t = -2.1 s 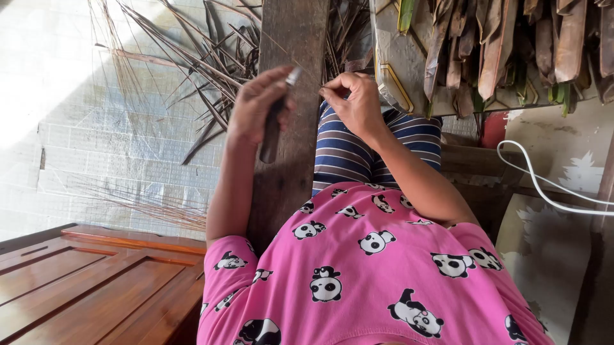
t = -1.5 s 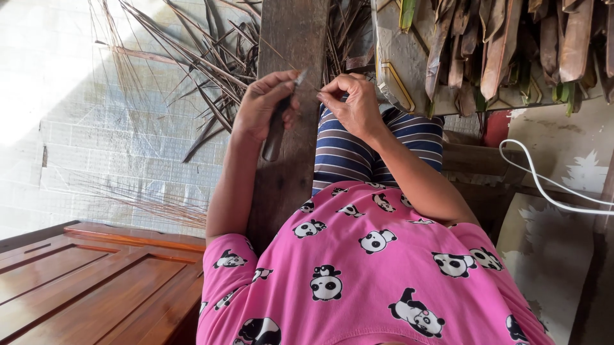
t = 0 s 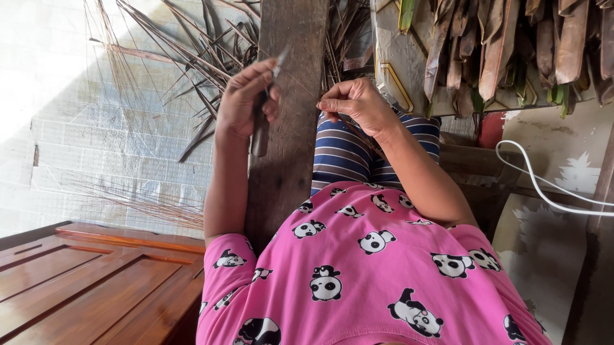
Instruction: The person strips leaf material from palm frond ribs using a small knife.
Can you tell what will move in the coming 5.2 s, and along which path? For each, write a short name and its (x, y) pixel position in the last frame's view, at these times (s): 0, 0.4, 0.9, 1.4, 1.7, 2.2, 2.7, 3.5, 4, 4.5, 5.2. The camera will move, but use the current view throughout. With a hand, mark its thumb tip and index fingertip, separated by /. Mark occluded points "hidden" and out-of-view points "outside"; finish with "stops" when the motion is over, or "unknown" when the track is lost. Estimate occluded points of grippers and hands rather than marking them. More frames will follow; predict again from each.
small knife with dark handle: (263, 102) (282, 119) (284, 119) (257, 101) (286, 120) (261, 102) (286, 120) (278, 112) (244, 97) (283, 117) (293, 119)
thin palm leaf rib: (313, 101) (317, 93) (317, 97) (316, 99) (315, 89) (313, 99) (317, 90) (312, 93) (316, 90) stops
left hand: (266, 73)/(275, 64) (291, 92)/(300, 77) (295, 91)/(301, 82) (255, 70)/(262, 45) (297, 96)/(304, 84) (263, 71)/(267, 62) (297, 96)/(305, 81) (286, 84)/(291, 75) (233, 59)/(237, 35) (293, 90)/(297, 80) (306, 99)/(313, 87)
right hand: (321, 108)/(320, 105) (324, 95)/(324, 97) (324, 103)/(325, 105) (326, 105)/(324, 104) (317, 97)/(320, 97) (318, 106)/(322, 107) (320, 91)/(320, 98) (318, 100)/(320, 107) (326, 104)/(323, 104) (320, 95)/(320, 98) (329, 94)/(326, 100)

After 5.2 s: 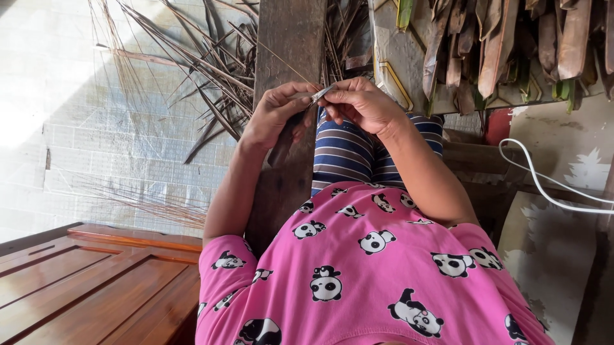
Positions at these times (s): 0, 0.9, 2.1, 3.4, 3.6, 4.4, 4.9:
small knife with dark handle: (293, 121) (255, 96) (290, 109) (270, 117) (273, 117) (281, 115) (293, 102)
thin palm leaf rib: (317, 90) (321, 86) (323, 87) (331, 98) (332, 97) (327, 84) (326, 73)
left hand: (305, 100)/(312, 88) (250, 66)/(253, 45) (291, 81)/(296, 71) (269, 92)/(279, 75) (272, 93)/(283, 76) (279, 92)/(289, 76) (294, 79)/(304, 65)
right hand: (328, 94)/(325, 101) (329, 98)/(329, 95) (342, 109)/(340, 105) (344, 109)/(340, 107) (342, 106)/(338, 107) (335, 94)/(331, 92) (330, 83)/(327, 84)

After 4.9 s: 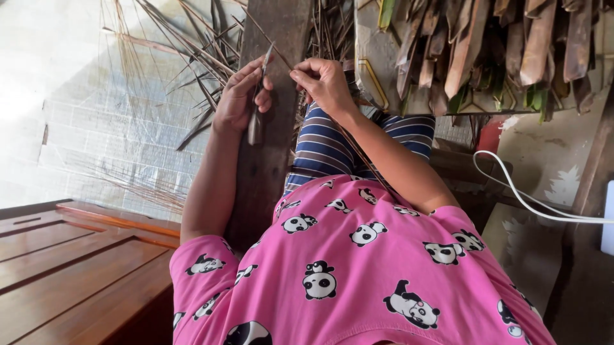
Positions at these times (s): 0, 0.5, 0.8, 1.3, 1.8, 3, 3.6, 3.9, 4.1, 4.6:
small knife with dark handle: (257, 94) (273, 104) (274, 101) (275, 99) (242, 82) (261, 97) (227, 80) (231, 81) (256, 93) (252, 94)
thin palm leaf rib: (288, 65) (288, 62) (287, 59) (290, 58) (283, 73) (280, 67) (279, 81) (283, 62) (283, 62) (286, 73)
left hand: (257, 71)/(268, 56) (275, 74)/(285, 62) (277, 72)/(283, 58) (280, 71)/(287, 59) (237, 53)/(241, 37) (266, 68)/(275, 59) (220, 47)/(225, 32) (230, 47)/(238, 30) (262, 67)/(272, 53) (260, 66)/(267, 58)
right hand: (292, 75)/(290, 76) (298, 66)/(295, 63) (300, 69)/(294, 66) (302, 66)/(299, 64) (295, 80)/(291, 77) (283, 67)/(281, 67) (287, 93)/(285, 95) (288, 73)/(287, 73) (287, 70)/(283, 69) (292, 81)/(292, 78)

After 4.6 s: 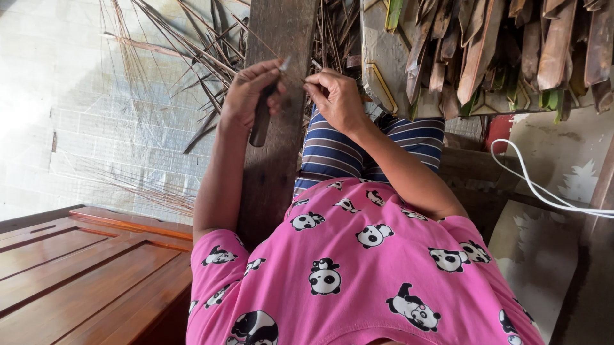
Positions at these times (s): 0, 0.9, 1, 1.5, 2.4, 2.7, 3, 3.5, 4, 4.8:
small knife with dark handle: (266, 98) (282, 107) (279, 105) (251, 87) (278, 104) (254, 87) (253, 91) (283, 109) (258, 96) (282, 110)
thin palm leaf rib: (300, 79) (307, 76) (306, 75) (310, 81) (307, 75) (308, 87) (315, 81) (309, 80) (306, 90) (311, 82)
left hand: (274, 71)/(282, 63) (291, 80)/(296, 73) (288, 79)/(293, 72) (250, 57)/(255, 48) (287, 76)/(294, 68) (252, 56)/(258, 44) (253, 55)/(263, 40) (295, 85)/(304, 77) (261, 64)/(268, 56) (294, 86)/(303, 79)
right hand: (306, 87)/(306, 84) (312, 80)/(310, 77) (312, 80)/(310, 77) (323, 88)/(319, 83) (312, 86)/(310, 81) (319, 99)/(318, 96) (321, 94)/(319, 94) (314, 89)/(313, 89) (316, 104)/(315, 105) (319, 86)/(317, 89)

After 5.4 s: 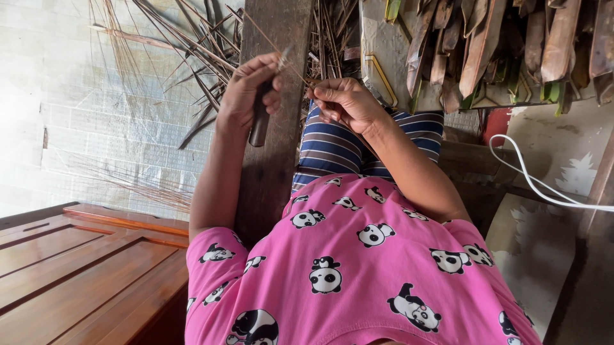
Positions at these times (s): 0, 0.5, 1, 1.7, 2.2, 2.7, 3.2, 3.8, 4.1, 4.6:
small knife with dark handle: (264, 96) (264, 100) (280, 106) (236, 78) (277, 106) (278, 106) (248, 83) (277, 107) (274, 104) (256, 94)
left hand: (272, 64)/(279, 62) (273, 69)/(284, 58) (293, 80)/(302, 73) (225, 43)/(225, 19) (292, 80)/(302, 72) (290, 81)/(299, 76) (246, 52)/(253, 40) (291, 80)/(301, 74) (286, 76)/(293, 72) (260, 60)/(266, 53)
right hand: (319, 91)/(313, 93) (317, 78)/(310, 81) (312, 80)/(307, 84) (319, 94)/(314, 100) (313, 78)/(307, 84) (311, 82)/(306, 88) (317, 95)/(313, 100) (315, 83)/(310, 87) (316, 86)/(311, 90) (327, 97)/(321, 101)

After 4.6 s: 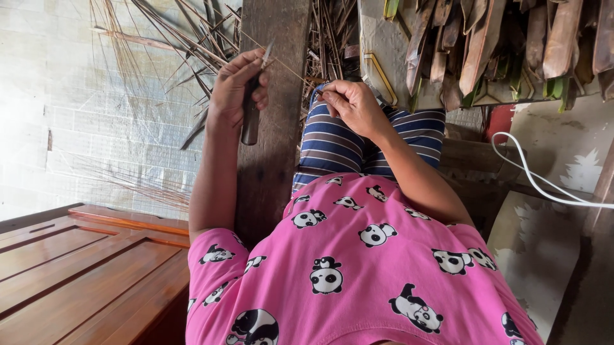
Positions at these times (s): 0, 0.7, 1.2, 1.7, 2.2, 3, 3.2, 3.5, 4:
small knife with dark handle: (253, 94) (94, 28) (146, 71) (150, 44) (167, 75) (179, 55) (182, 50) (187, 42) (176, 20)
thin palm leaf rib: (309, 84) (313, 88) (311, 86) (311, 84) (313, 81) (321, 77) stops
left hand: (257, 60)/(263, 53) outside (186, 69)/(187, 67) (162, 35)/(163, 38) (199, 65)/(186, 66) (241, 82)/(207, 47) (266, 79)/(227, 37) (193, 28)/(185, 22) (183, 15)/(173, 13)
right hand: (325, 96)/(319, 100) (347, 117)/(343, 122) (345, 118)/(338, 123) (343, 116)/(338, 122) (345, 114)/(339, 120) (350, 111)/(343, 117) (348, 111)/(341, 117) (345, 112)/(338, 117) (343, 107)/(336, 112)

